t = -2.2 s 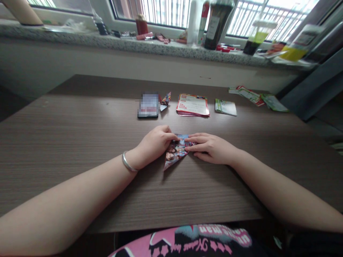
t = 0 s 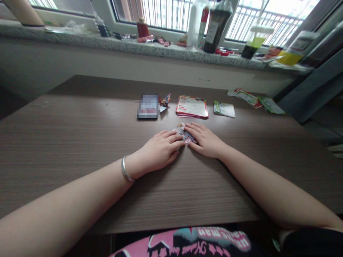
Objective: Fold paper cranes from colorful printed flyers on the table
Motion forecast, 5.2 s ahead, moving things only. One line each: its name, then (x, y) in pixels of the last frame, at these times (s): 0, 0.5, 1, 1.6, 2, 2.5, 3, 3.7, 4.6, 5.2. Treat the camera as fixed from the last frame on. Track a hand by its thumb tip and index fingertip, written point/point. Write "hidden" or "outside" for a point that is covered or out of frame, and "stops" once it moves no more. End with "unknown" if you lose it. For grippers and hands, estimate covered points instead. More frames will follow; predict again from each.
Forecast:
colorful printed square flyer sheet: (185, 136) (183, 137) (179, 144) (177, 155) (179, 152) (180, 149) (180, 150) (180, 150) (188, 140) (187, 138)
left hand: (179, 151)/(188, 143) (177, 146)/(181, 145) (177, 144)/(173, 127) (175, 143)/(174, 141) (180, 138)/(179, 139) (182, 139)/(180, 140) (182, 138)/(181, 139) (181, 139)/(180, 140) (183, 155)/(191, 148) (186, 160)/(192, 147)
right hand: (188, 143)/(183, 128) (190, 138)/(188, 129) (190, 148)/(185, 137) (188, 153)/(181, 140) (188, 141)/(187, 143) (189, 140)/(187, 140) (188, 140)/(187, 140) (187, 141)/(188, 142) (192, 135)/(194, 136) (194, 131)/(194, 133)

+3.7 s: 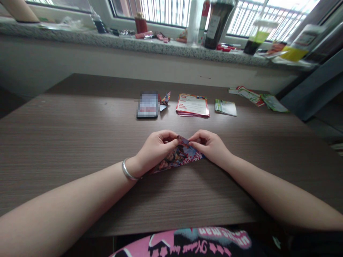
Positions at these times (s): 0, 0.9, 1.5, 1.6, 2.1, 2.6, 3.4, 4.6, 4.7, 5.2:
colorful printed square flyer sheet: (181, 153) (190, 142) (188, 139) (189, 139) (188, 140) (189, 141) (190, 139) stops
left hand: (182, 141)/(181, 142) (185, 158)/(192, 150) (187, 163)/(193, 149) (185, 162)/(190, 150) (173, 156)/(178, 150) (157, 153)/(163, 154) (172, 146)/(174, 142) (176, 156)/(183, 145) (175, 156)/(180, 146) (163, 149)/(169, 150)
right hand: (189, 143)/(189, 144) (194, 136)/(196, 138) (195, 132)/(196, 134) (195, 132)/(196, 134) (196, 133)/(197, 135) (197, 134)/(199, 135) (197, 133)/(198, 133) (202, 146)/(199, 148) (205, 145)/(202, 147) (217, 145)/(213, 148)

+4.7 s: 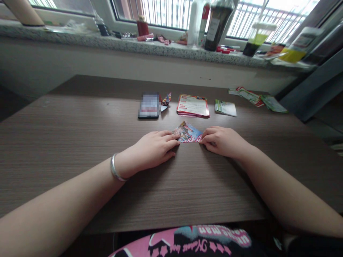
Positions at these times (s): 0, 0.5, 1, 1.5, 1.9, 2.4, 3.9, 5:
colorful printed square flyer sheet: (187, 134) (188, 136) (188, 136) (195, 137) (194, 136) (191, 147) (184, 144) (183, 144)
left hand: (175, 153)/(180, 144) (163, 147)/(169, 148) (163, 147)/(164, 148) (171, 149)/(174, 146) (170, 144)/(170, 144) (171, 147)/(182, 137) (179, 153)/(179, 149) (175, 141)/(174, 139)
right hand: (204, 143)/(201, 145) (216, 143)/(212, 146) (221, 143)/(218, 146) (202, 144)/(194, 140) (201, 143)/(193, 142) (200, 147)/(194, 154) (192, 154)/(187, 141) (194, 145)/(195, 145)

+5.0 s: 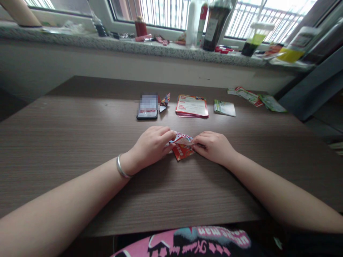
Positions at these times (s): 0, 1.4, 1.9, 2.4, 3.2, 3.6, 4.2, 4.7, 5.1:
colorful printed square flyer sheet: (183, 145) (187, 139) (186, 147) (184, 147) (184, 143) (182, 142) (182, 149) (190, 157) (195, 160)
left hand: (175, 142)/(173, 140) (175, 151)/(171, 153) (176, 154)/(184, 141) (176, 161)/(180, 141) (173, 153)/(178, 145) (173, 152)/(179, 144) (175, 157)/(183, 142) (174, 157)/(186, 148) (177, 159)/(187, 152)
right hand: (193, 145)/(194, 146) (201, 144)/(193, 139) (196, 155)/(190, 152) (196, 152)/(188, 149) (198, 165)/(189, 151) (199, 154)/(195, 154) (201, 156)/(198, 159) (203, 150)/(209, 155) (200, 149)/(204, 151)

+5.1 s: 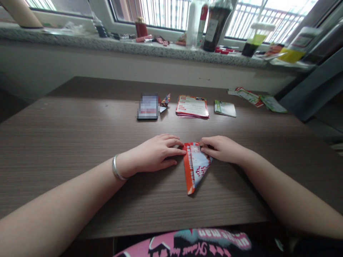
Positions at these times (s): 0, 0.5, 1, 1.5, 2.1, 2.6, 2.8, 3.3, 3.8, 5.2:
colorful printed square flyer sheet: (196, 162) (197, 163) (196, 162) (196, 162) (194, 160) (193, 159) (193, 159) (191, 158) (187, 153) (182, 144)
left hand: (177, 162)/(188, 154) (176, 160)/(188, 156) (176, 158)/(188, 151) (176, 158)/(186, 151) (177, 157)/(185, 148) (177, 156)/(187, 149) (177, 156)/(187, 149) (177, 157)/(187, 149) (177, 154)/(181, 146) (179, 152)/(176, 138)
right hand: (201, 150)/(205, 153) (194, 148)/(195, 148) (192, 146)/(190, 146) (191, 145)/(188, 146) (190, 144)/(188, 145) (191, 143)/(191, 143) (190, 142)/(191, 143) (195, 152)/(190, 150) (196, 156)/(190, 154) (195, 156)/(190, 151)

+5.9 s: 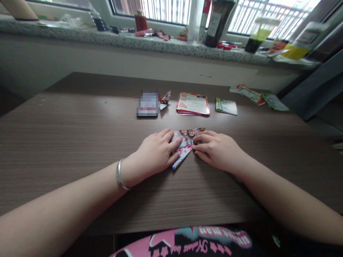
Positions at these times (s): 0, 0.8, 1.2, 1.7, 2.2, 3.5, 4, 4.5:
right hand: (196, 151)/(194, 151) (204, 137)/(205, 139) (207, 133)/(208, 134) (207, 133)/(207, 126) (197, 154)/(187, 152) (192, 172)/(181, 170) (191, 180)/(176, 180) (194, 170)/(182, 171)

